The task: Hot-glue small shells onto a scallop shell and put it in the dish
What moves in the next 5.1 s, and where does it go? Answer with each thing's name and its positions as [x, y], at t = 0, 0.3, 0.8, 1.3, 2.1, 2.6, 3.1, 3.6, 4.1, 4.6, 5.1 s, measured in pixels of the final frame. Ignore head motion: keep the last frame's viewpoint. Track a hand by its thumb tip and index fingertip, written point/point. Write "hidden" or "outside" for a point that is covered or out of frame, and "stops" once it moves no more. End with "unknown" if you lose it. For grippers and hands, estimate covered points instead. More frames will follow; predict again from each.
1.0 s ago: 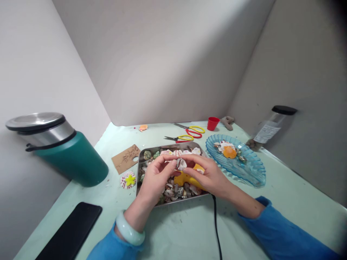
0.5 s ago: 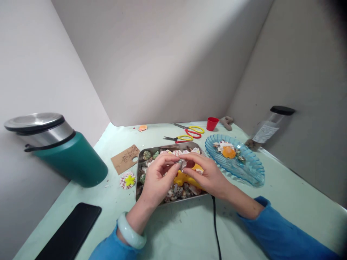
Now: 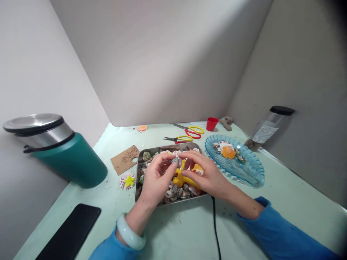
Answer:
small scallop shell with glued-on shells: [177, 162] [178, 164] [180, 165] [180, 163] [205, 157] [227, 141] [224, 141] [222, 142] stops
yellow hot glue gun: [184, 178] [184, 178] [184, 178] [184, 178] [184, 178] [184, 178] [184, 178] [184, 178] [193, 167] [214, 154] [215, 156]
left hand: [177, 163]/[176, 158] [179, 163]/[177, 160] [180, 164]/[179, 162] [178, 163]/[178, 161] [179, 161]/[180, 160] [182, 165]/[179, 165] [182, 166]/[179, 167] [170, 158]/[171, 158] [149, 157]/[152, 154] [159, 165]/[161, 163] [165, 160]/[167, 162]
right hand: [183, 170]/[178, 157] [184, 170]/[178, 159] [183, 169]/[177, 159] [181, 172]/[180, 157] [205, 162]/[203, 154] [226, 144]/[227, 139] unknown

